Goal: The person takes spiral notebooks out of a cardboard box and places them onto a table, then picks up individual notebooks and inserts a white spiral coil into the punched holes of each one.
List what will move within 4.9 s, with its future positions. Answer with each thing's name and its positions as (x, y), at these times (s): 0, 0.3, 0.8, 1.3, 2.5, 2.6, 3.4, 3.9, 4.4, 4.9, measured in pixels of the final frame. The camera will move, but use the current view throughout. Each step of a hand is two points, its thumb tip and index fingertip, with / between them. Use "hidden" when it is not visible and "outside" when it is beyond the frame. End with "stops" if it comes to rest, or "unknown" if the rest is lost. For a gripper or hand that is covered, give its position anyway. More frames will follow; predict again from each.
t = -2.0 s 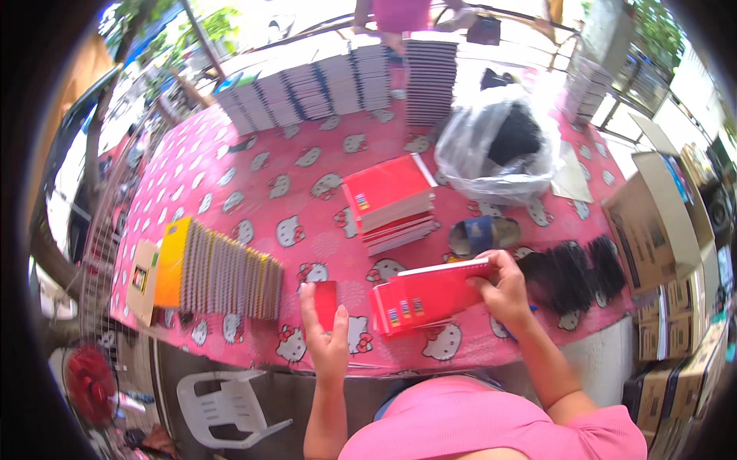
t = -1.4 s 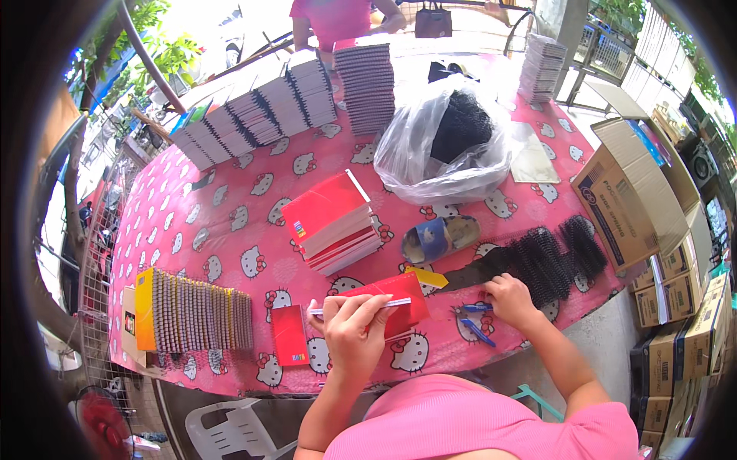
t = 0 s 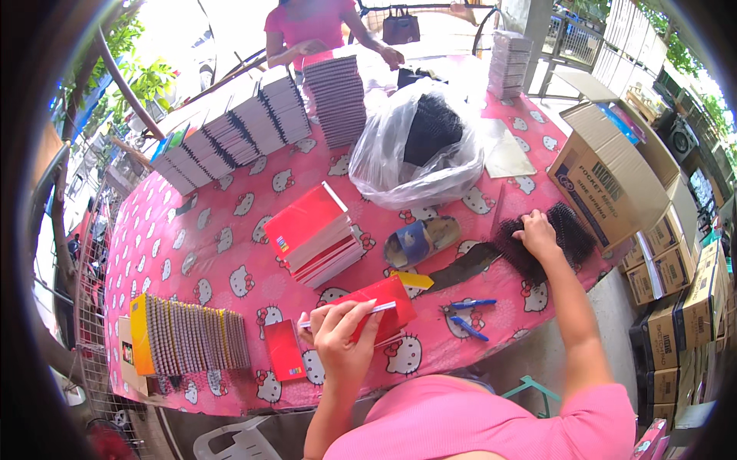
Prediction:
red notebook: (355, 315) (357, 316) (355, 320) (355, 320) (361, 315) (363, 314) (370, 319) (370, 319) (368, 315) (363, 318)
blue slide sandal: (421, 240) (421, 240) (421, 240) (421, 240) (476, 263) (427, 251) (436, 221) (461, 204) (413, 250) (397, 256)
thin spiral coil: hidden hidden (427, 297) (409, 308) (431, 299) (433, 296) hidden hidden (429, 300) (407, 307)
left hand: (378, 314)/(370, 304) (382, 314)/(373, 304) (382, 318)/(373, 310) (380, 322)/(373, 310) (388, 313)/(365, 291) (389, 312)/(363, 288) (373, 289)/(363, 274) (380, 267)/(378, 261) (379, 322)/(382, 291) (359, 319)/(357, 300)
right hand: (518, 230)/(525, 222) (521, 224)/(524, 216) (416, 305)/(406, 293) (404, 318)/(403, 301) (434, 259)/(427, 247) (426, 249)/(423, 237) (445, 238)/(436, 217) (457, 226)/(452, 203) (418, 269)/(415, 249) (413, 259)/(406, 238)

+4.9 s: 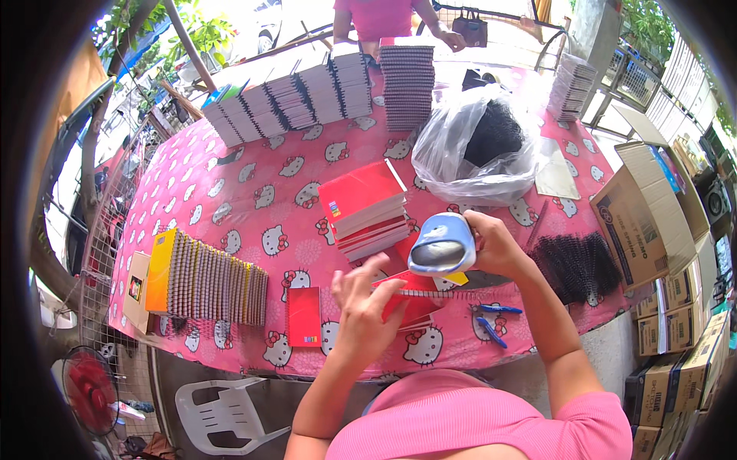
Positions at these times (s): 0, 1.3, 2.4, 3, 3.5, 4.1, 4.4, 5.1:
red notebook: (401, 297) (396, 276) (394, 291) (300, 323) (306, 320) stops
blue slide sandal: (443, 245) (491, 246) stops
blue-handled pliers: (493, 321) (493, 321) (431, 332) (495, 325) stops
thin spiral coil: (449, 294) (412, 269) (413, 286) (316, 320) (325, 320) stops
thin spiral coil: hidden hidden hidden hidden hidden hidden (539, 256) (449, 303)
left hand: (396, 298)/(400, 277) (399, 312)/(393, 312) (405, 316)/(403, 310) (314, 297)/(312, 281) (386, 313)/(356, 273) (412, 302)/(409, 297) (416, 304)/(411, 295) (419, 308)/(413, 299)
right hand: (458, 251)/(457, 229) (484, 296)/(503, 268) (446, 339)/(434, 330) (436, 297)/(450, 272) (412, 298)/(424, 287) (552, 263)/(556, 255) (540, 257)/(539, 251) (440, 307)/(440, 294)

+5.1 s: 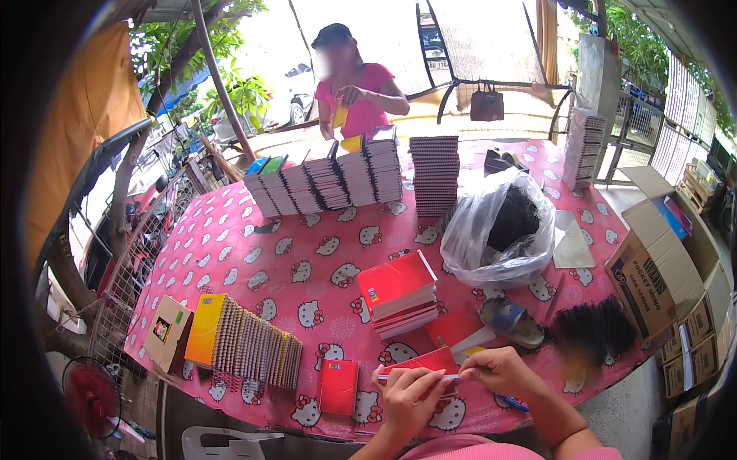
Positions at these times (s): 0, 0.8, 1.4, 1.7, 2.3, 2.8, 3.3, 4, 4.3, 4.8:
red notebook: (419, 378) (421, 377) (419, 378) (420, 377) (421, 381) (432, 369) (434, 370) (422, 366) (428, 368) (427, 361)
blue slide sandal: (512, 323) (512, 323) (512, 323) (512, 323) (512, 323) (513, 302) (526, 331) (471, 343) (449, 337) (465, 311)
thin spiral coil: (472, 375) (473, 373) (473, 373) (476, 371) (470, 380) (488, 369) (486, 370) (458, 362) (454, 362) (451, 370)
left hand: (445, 380)/(440, 372) (447, 377)/(440, 369) (438, 381)/(440, 369) (440, 380)/(441, 367) (437, 386)/(439, 375) (448, 376)/(445, 362) (449, 373)/(439, 357) (410, 370)/(406, 353) (407, 370)/(403, 355) (413, 376)/(406, 366)
right hand: (464, 378)/(464, 367) (465, 376)/(457, 369) (459, 382)/(467, 371) (451, 378)/(459, 363) (473, 350)/(478, 341) (517, 324)/(524, 304) (494, 339)/(493, 325) (456, 351)/(454, 330) (452, 349)/(445, 327) (471, 331)/(464, 307)

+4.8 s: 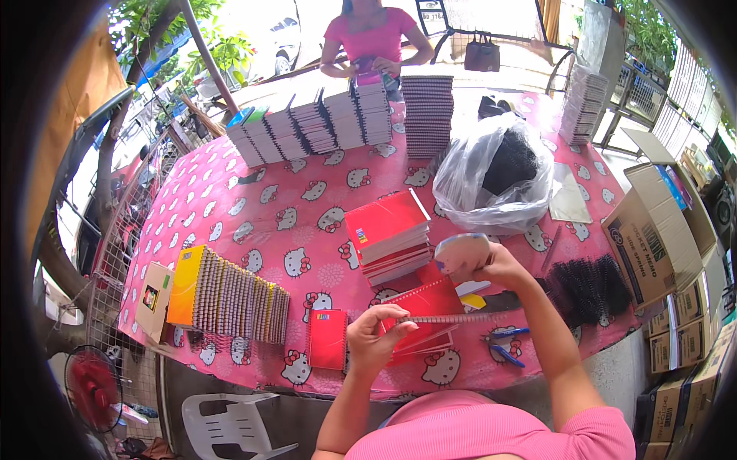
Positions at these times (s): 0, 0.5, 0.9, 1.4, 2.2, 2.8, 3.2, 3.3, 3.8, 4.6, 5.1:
red notebook: (424, 308) (424, 310) (424, 307) (425, 307) (324, 328) stops
red notebook: hidden hidden hidden (392, 325) (426, 317) (428, 317) (420, 318) (421, 316) (411, 322) (415, 319) (420, 320)
blue slide sandal: (463, 255) (492, 272) stops
blue-handled pliers: (504, 344) (504, 344) (482, 350) (451, 347) (524, 333) stops
thin spiral coil: (449, 319) (443, 316) (443, 307) (444, 308) (340, 326) stops
left hand: (409, 325)/(401, 313) (435, 342)/(428, 333) (428, 336)/(430, 327) (426, 336)/(432, 326) (325, 331)/(307, 318) (407, 331)/(383, 302) (430, 318)/(433, 311) (431, 317)/(434, 310) (426, 320)/(428, 312) (429, 319)/(432, 311) (437, 320)/(435, 310)
right hand: (468, 278)/(461, 252) (499, 330)/(509, 301) (473, 357)/(474, 334) (453, 358)/(447, 342) (448, 318)/(460, 296) (442, 320)/(451, 307) (459, 307)/(465, 275) (467, 299)/(464, 278) (542, 290)/(556, 271) (576, 281)/(578, 280) (557, 285)/(560, 278)

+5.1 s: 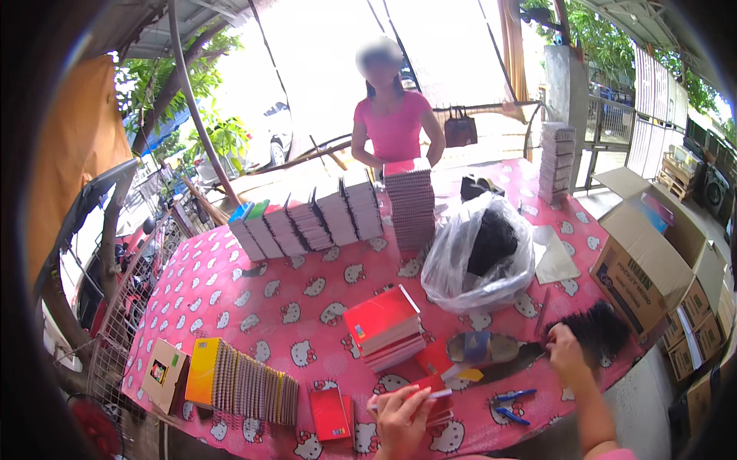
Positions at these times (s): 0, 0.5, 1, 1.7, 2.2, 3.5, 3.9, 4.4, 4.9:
blue slide sandal: (484, 348) (484, 348) (484, 348) (484, 348) (484, 348) (476, 346) (463, 365) (459, 363) (462, 358)
thin spiral coil: (550, 338) (453, 391) (462, 387) (457, 388) (456, 390) (467, 396) (464, 393) (461, 394) (438, 393)
left hand: (430, 397)/(426, 390) (430, 397)/(425, 391) (432, 396)/(426, 390) (432, 397)/(426, 388) (431, 400)/(427, 390) (434, 404)/(424, 393) (441, 401)/(430, 396) (441, 401)/(429, 392) (418, 404)/(410, 394)
right hand: (546, 344)/(548, 337) (445, 385)/(444, 378) (458, 390)/(450, 384) (447, 393)/(449, 382) (441, 395)/(444, 387) (481, 371)/(494, 343) (475, 370)/(470, 348) (467, 364)/(462, 347) (454, 374)/(446, 354)

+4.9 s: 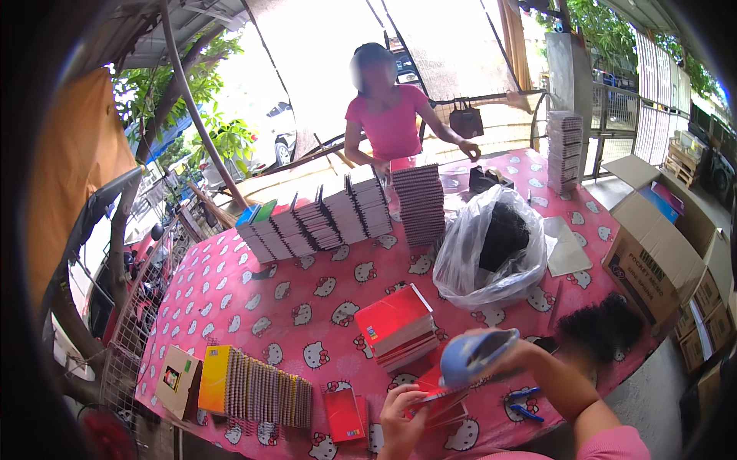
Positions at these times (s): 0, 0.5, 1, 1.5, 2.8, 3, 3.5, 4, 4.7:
red notebook: (433, 397) (435, 388) (436, 397) (431, 394) (432, 399) (430, 396) (428, 397) (336, 419) (349, 415)
blue slide sandal: (478, 356) (462, 337) (494, 347) (469, 362) (511, 344) stops
blue-handled pliers: (523, 404) (523, 404) (523, 404) (523, 404) (524, 401) (491, 410) (470, 425) (520, 397) (520, 397)
thin spiral coil: (454, 392) (447, 390) (448, 393) (440, 392) (450, 399) (444, 394) (444, 394) (340, 414) hidden
left hand: (433, 403)/(426, 394) (424, 400)/(414, 388) (425, 400)/(419, 392) (415, 399)/(410, 384) (452, 421)/(437, 418) (445, 413)/(432, 413) (444, 415)/(439, 411) (327, 411)/(322, 406) (405, 420)/(379, 385)
right hand: (470, 373)/(461, 352) (476, 349)/(474, 329) (494, 366)/(481, 345) (463, 374)/(449, 354) (522, 413)/(528, 388) (492, 422)/(492, 397) (479, 421)/(469, 425) (515, 406)/(522, 383) (511, 339)/(526, 303)

